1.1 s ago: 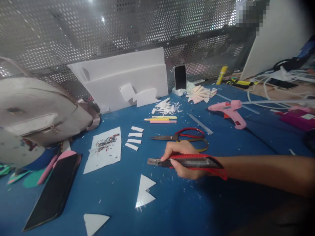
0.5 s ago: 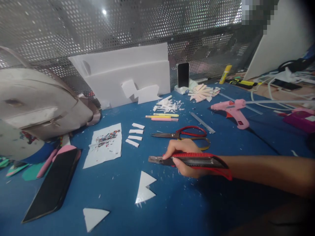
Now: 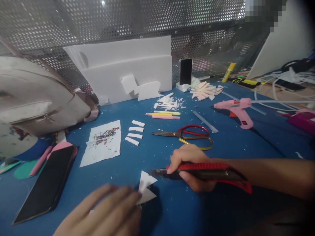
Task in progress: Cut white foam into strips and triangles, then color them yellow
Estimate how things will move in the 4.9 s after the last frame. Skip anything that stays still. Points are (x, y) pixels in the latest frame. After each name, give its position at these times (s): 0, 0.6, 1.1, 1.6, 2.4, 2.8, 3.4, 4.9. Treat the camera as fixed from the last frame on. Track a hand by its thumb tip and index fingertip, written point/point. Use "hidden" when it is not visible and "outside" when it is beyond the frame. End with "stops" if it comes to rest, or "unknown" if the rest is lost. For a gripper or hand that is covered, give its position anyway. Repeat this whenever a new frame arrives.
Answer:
red utility knife: (203, 173) (197, 188) (168, 186) (173, 186) (195, 188) (196, 197) (197, 198) (169, 203)
notched white foam piece: (146, 187) (146, 184) (146, 182) (146, 183) (145, 181) (146, 181) (145, 180) hidden
left hand: (123, 204)/(121, 186) (143, 203)/(143, 184) (141, 199)/(145, 185) (140, 199)/(145, 186) (132, 191)/(145, 183) (124, 197)/(141, 184) (128, 195)/(142, 177) unknown
right hand: (181, 178)/(171, 175) (181, 194)/(169, 190) (170, 192)/(176, 197) (173, 188)/(187, 198) (176, 195)/(172, 194) (169, 200)/(167, 195) (170, 202)/(171, 197) (171, 207)/(172, 213)

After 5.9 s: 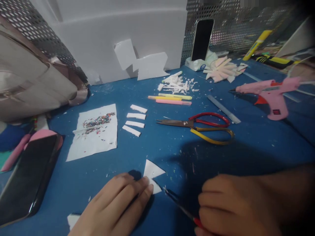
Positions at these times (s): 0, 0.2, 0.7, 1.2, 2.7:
red utility knife: (197, 222) (242, 208) (246, 194) (259, 182) (277, 211)
notched white foam piece: hidden (152, 177) (150, 184) stops
right hand: (199, 220)/outside (215, 197)/(201, 201) (204, 196)/(193, 187) (209, 174)/(200, 171) (224, 210)/(216, 204)

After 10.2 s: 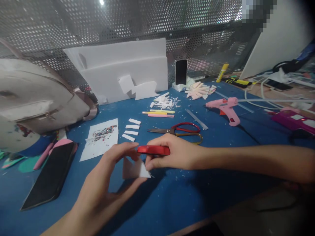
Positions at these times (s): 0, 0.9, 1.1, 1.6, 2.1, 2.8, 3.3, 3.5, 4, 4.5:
red utility knife: (157, 150) (151, 160) (148, 150) (140, 145) (155, 90) (152, 123) (159, 121) stops
notched white foam piece: (135, 169) (115, 167) (119, 167) (127, 164) (129, 156) (128, 161) (129, 158) (130, 158) (156, 157) (166, 155)
white foam triangle: (97, 204) (97, 204) (97, 204) (97, 204) (97, 204) (97, 204) (97, 204) (97, 204) (93, 202) (142, 171)
left hand: (139, 175)/(135, 148) (117, 169)/(112, 148) (121, 168)/(117, 148) (130, 166)/(125, 148) (125, 145)/(137, 142) (126, 157)/(137, 149) (135, 161)/(135, 139) (121, 162)/(123, 139) (92, 211)/(95, 200) (139, 173)/(151, 169)
right hand: (146, 175)/(150, 169) (153, 162)/(154, 160) (142, 164)/(144, 162) (140, 168)/(140, 170) (159, 96)/(157, 95) (155, 124)/(147, 120) (133, 157)/(132, 150) (135, 154)/(134, 148) (152, 150)/(147, 154) (166, 151)/(156, 151)

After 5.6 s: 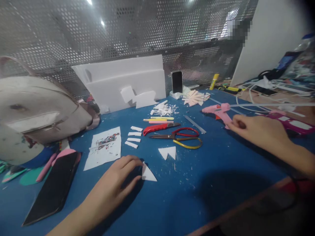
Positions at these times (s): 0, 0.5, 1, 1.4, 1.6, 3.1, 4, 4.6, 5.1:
white foam triangle: (148, 174) (148, 174) (148, 174) (148, 174) (148, 174) (141, 176) (142, 179) (140, 177) (139, 173)
white foam strip: (131, 144) (131, 144) (132, 144) (132, 144) (133, 145) (155, 161) (152, 166) (140, 171) (140, 171)
left hand: (140, 175)/(146, 168) (139, 170)/(145, 165) (131, 143)/(127, 137) (138, 145)/(133, 136) (141, 148)/(135, 135) (138, 175)/(145, 148) (150, 193)/(141, 166) (150, 189)/(139, 167) (148, 184)/(137, 163)

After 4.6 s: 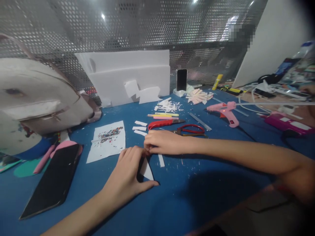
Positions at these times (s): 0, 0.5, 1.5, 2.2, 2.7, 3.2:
white foam strip: (140, 132) (137, 131) (154, 157) (161, 157) stops
left hand: (159, 182)/(147, 161) (156, 178)/(145, 156) (153, 175)/(146, 143) (152, 175)/(145, 140) stops
right hand: (149, 148)/(151, 150) (140, 134)/(138, 129) (155, 156)/(152, 152) (157, 171)/(157, 153) (159, 162)/(153, 145) (154, 174)/(152, 155)

